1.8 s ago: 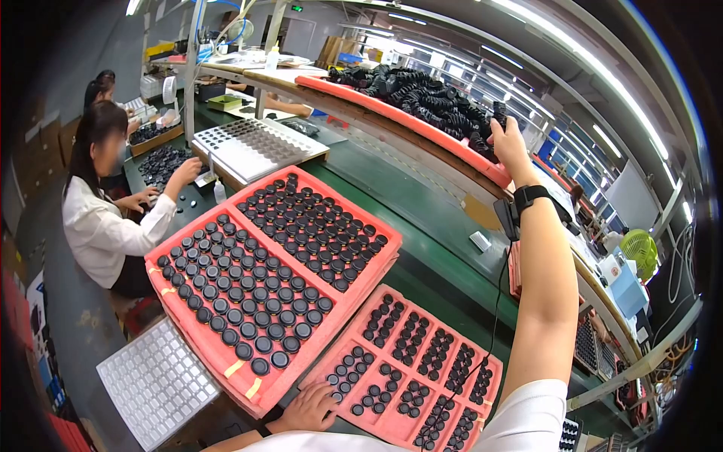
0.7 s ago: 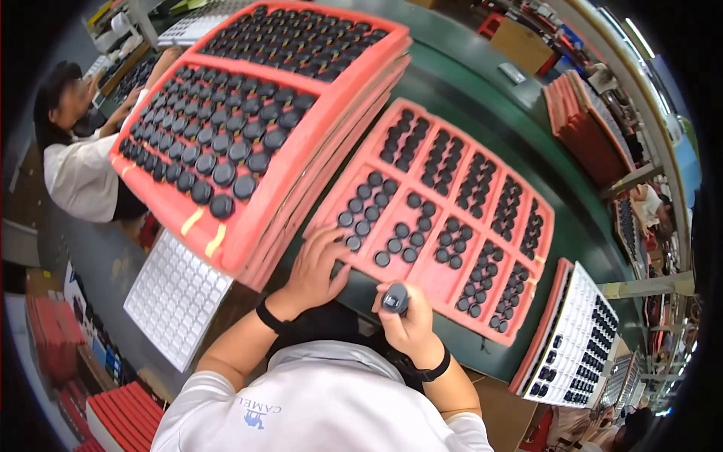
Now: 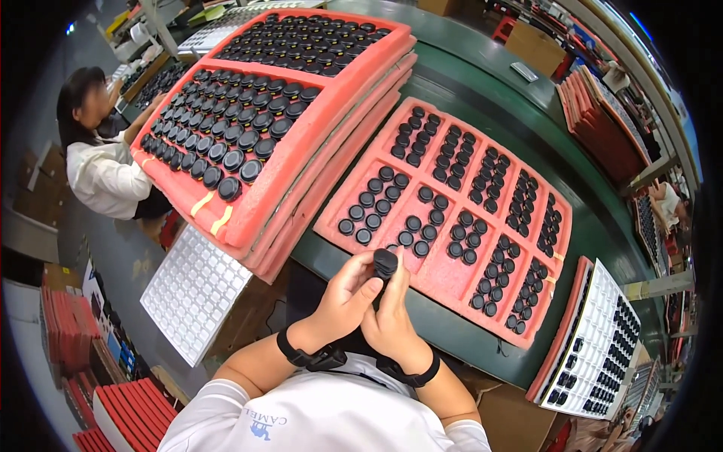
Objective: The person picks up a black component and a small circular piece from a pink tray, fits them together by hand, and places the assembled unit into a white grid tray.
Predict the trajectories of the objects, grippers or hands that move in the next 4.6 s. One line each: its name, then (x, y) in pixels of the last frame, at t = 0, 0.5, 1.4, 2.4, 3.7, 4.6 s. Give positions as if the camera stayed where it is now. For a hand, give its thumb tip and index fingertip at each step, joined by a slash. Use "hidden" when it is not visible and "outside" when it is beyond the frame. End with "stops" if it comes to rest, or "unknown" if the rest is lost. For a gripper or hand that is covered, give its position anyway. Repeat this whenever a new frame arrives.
stack of black oval pieces: (384, 267) (365, 274) (357, 310) (361, 348) (362, 319) (362, 316)
left hand: (380, 283)/(387, 254) (362, 288)/(377, 257) (362, 327)/(373, 290) (353, 374)/(390, 329) (365, 338)/(381, 297) (369, 334)/(378, 302)
right hand: (368, 295)/(399, 251) (393, 299)/(402, 265) (376, 331)/(376, 301) (385, 373)/(403, 388) (378, 341)/(381, 337) (375, 330)/(377, 334)

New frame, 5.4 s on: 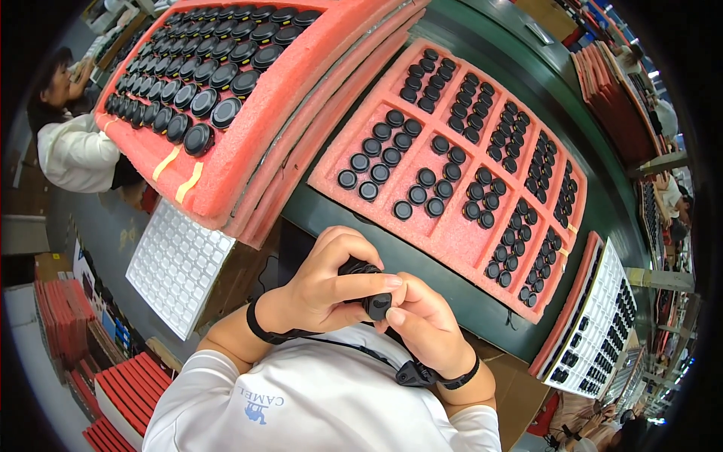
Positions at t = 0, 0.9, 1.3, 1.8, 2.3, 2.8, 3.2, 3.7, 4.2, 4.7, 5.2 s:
stack of black oval pieces: (372, 297) (372, 295) (375, 291) (387, 284) (387, 273) (374, 267) (373, 266) (393, 275) (336, 240) (318, 236) (367, 258)
round black component: (402, 209) (402, 209) (402, 209) (402, 209) (402, 209) (402, 209) (402, 209) (402, 209) (402, 209) (402, 212) (413, 275)
black oval piece with white logo: hidden hidden hidden hidden hidden hidden hidden hidden (415, 232) (418, 253) (422, 277)
left hand: (382, 313)/(393, 281) (381, 317)/(391, 277) (383, 309)/(394, 272) (393, 305)/(410, 274) (389, 295)/(405, 256) (377, 288)/(389, 250) (377, 290)/(388, 251) (397, 291)/(408, 257) (343, 252)/(352, 240) (351, 252)/(331, 245) (403, 281)/(413, 259)
right hand: (386, 313)/(391, 316) (383, 311)/(388, 314) (388, 309)/(391, 311) (405, 296)/(388, 291) (388, 281)/(387, 270) (389, 275)/(377, 254) (383, 274)/(378, 256) (403, 281)/(418, 264) (413, 242)/(418, 228) (407, 225)/(415, 209) (413, 285)/(429, 265)

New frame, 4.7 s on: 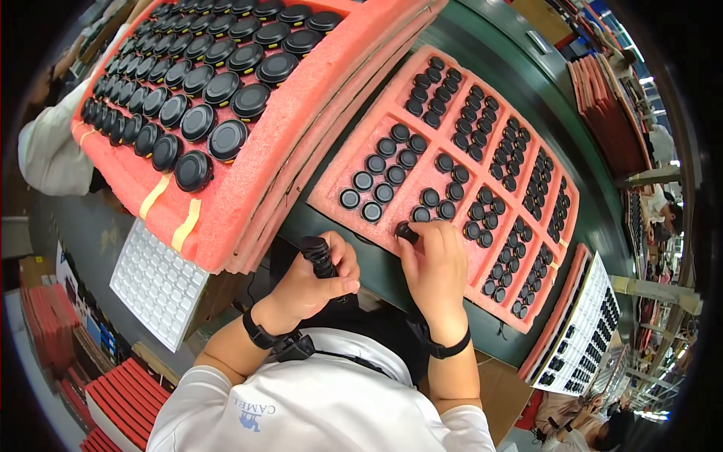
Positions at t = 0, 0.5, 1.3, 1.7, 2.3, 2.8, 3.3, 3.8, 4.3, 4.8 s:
stack of black oval pieces: (321, 260) (373, 283) (393, 300) (378, 298) (377, 326) (377, 326) (375, 328) (379, 325) (377, 322) (370, 314)
round black component: (406, 232) (420, 299) (430, 319) (419, 308) (422, 322) (423, 324) (418, 323) (427, 321) (427, 320) (422, 313)
black oval piece with white logo: (423, 275) (428, 300) (458, 311) (451, 310) (439, 317) (429, 322) (441, 321) (431, 319) (426, 315) (422, 311)
left hand: (357, 277)/(334, 268) (410, 305)/(418, 281) (417, 317)/(433, 302) (415, 319)/(415, 288) (408, 332)/(417, 302) (408, 335)/(417, 305) (408, 336)/(419, 307) (410, 335)/(420, 305) (409, 334)/(420, 303) (409, 330)/(415, 293)
right hand: (409, 243)/(419, 229) (418, 307)/(435, 291) (477, 302)/(453, 293) (470, 304)/(443, 292) (445, 314)/(426, 292) (443, 315)/(433, 300) (446, 312)/(435, 298) (448, 310)/(435, 297) (452, 308)/(433, 289) (412, 332)/(425, 300)

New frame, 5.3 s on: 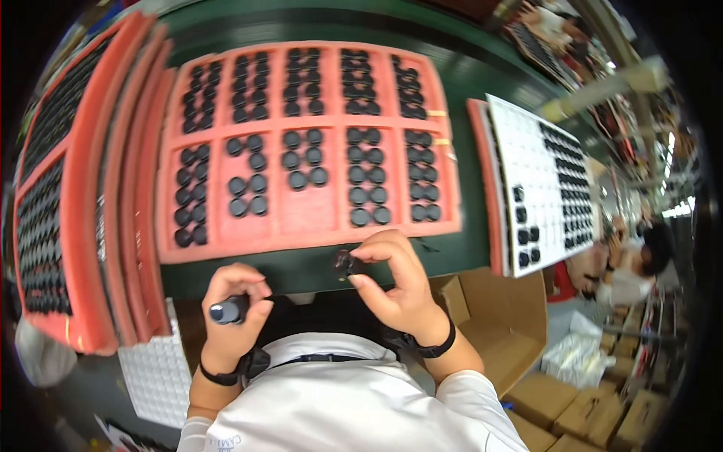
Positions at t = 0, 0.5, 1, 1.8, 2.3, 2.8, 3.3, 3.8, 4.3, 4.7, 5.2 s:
stack of black oval pieces: (229, 310) (245, 302) (252, 304) (272, 307) (232, 308) (216, 302) (224, 298) (243, 317) (254, 331) stops
round black component: (347, 264) (544, 220) (533, 217) stops
round black component: (259, 206) (259, 206) (259, 206) (259, 206) (263, 207) (250, 289) (269, 296) (277, 296) (282, 307) stops
black oval piece with white logo: hidden hidden hidden hidden hidden (262, 287) (310, 272) (304, 283) (305, 296) (306, 303) (300, 301)
left hand: (273, 300)/(257, 277) (286, 295)/(274, 280) (293, 296)/(281, 285) (289, 300)/(274, 295) (257, 301)/(244, 301) (247, 301)/(253, 273) (253, 307)/(275, 276) (283, 312)/(269, 277) (294, 324)/(274, 292) (296, 330)/(273, 297) (295, 330)/(272, 297)
right hand: (361, 276)/(365, 255) (546, 226)/(551, 220) (538, 220)/(545, 211) (282, 310)/(267, 293) (276, 213)/(274, 198) (272, 297)/(257, 276) (319, 265)/(291, 266) (312, 280)/(294, 266) (298, 291)/(288, 278) (305, 286)/(294, 277) (296, 298)/(286, 279)

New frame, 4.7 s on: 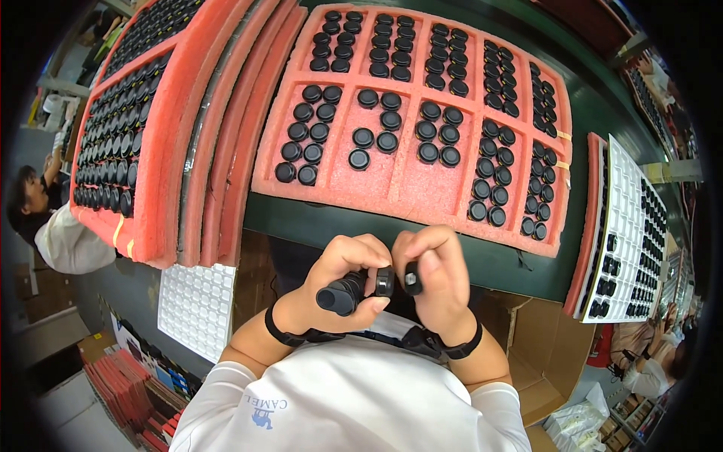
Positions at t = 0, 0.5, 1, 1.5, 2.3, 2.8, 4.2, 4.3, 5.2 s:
stack of black oval pieces: (340, 294) (342, 295) (333, 290) (342, 270) (362, 260) (371, 272) (289, 248) (291, 248) (343, 261)
round black component: (384, 282) (383, 279) (378, 274) (432, 251) (612, 310) stops
round black component: (359, 158) (359, 158) (359, 158) (359, 158) (359, 158) (359, 158) (337, 227) (340, 234) (392, 262)
black oval piece with white logo: (412, 279) (406, 275) (392, 275) (441, 255) hidden hidden hidden hidden hidden
black oval piece with white logo: hidden hidden hidden hidden hidden hidden (348, 224) (350, 233) (436, 256)
left hand: (386, 303)/(379, 262) (386, 303)/(379, 262) (384, 296)/(374, 253) (387, 278)/(381, 239) (398, 269)/(395, 248) (405, 275)/(404, 257) (327, 249)/(328, 227) (330, 251)/(333, 227) (388, 276)/(393, 244)
right hand: (417, 262)/(409, 248) (404, 270)/(399, 248) (396, 300)/(397, 253) (440, 269)/(453, 244) (611, 313)/(615, 311) (615, 312)/(626, 306) (354, 239)/(352, 214) (356, 245)/(354, 219) (459, 245)/(421, 242)

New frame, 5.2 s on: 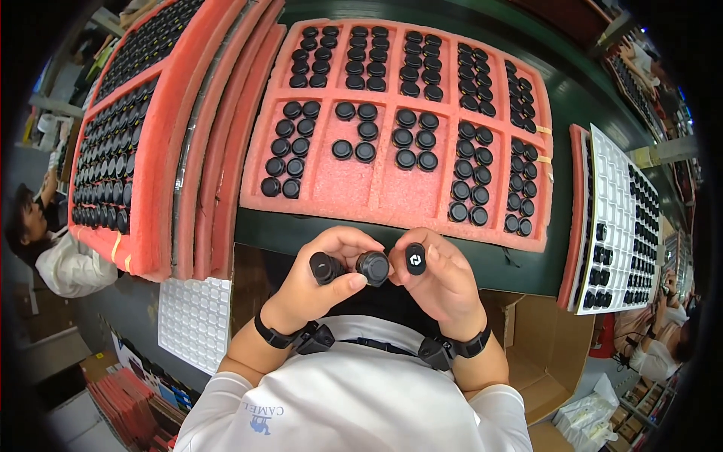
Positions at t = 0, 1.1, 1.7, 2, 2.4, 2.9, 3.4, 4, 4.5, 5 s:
stack of black oval pieces: (325, 268) (349, 296) (347, 288) (339, 289) (325, 279) (321, 282) (323, 282) (310, 275) (307, 263) (319, 262)
round black component: (373, 267) (379, 279) (375, 276) (370, 276) (356, 262) (354, 266) (353, 267) (349, 266) (458, 247) (619, 301)
black oval piece with white logo: (416, 259) (387, 271) (384, 274) (389, 272) (363, 260) (378, 261) (360, 256) (358, 263) (469, 251) hidden
left hand: (368, 280)/(374, 250) (381, 295)/(378, 262) (376, 292)/(370, 257) (372, 293)/(363, 257) (360, 282)/(349, 249) (355, 285)/(347, 251) (358, 285)/(348, 251) (351, 284)/(342, 247) (344, 271)/(340, 239) (352, 269)/(345, 250)
right hand: (437, 246)/(401, 246) (404, 264)/(394, 246) (396, 262)/(388, 248) (392, 257)/(385, 243) (377, 248)/(371, 233) (376, 247)/(367, 239) (365, 253)/(362, 240) (355, 281)/(363, 246) (467, 264)/(478, 246) (617, 304)/(622, 301)

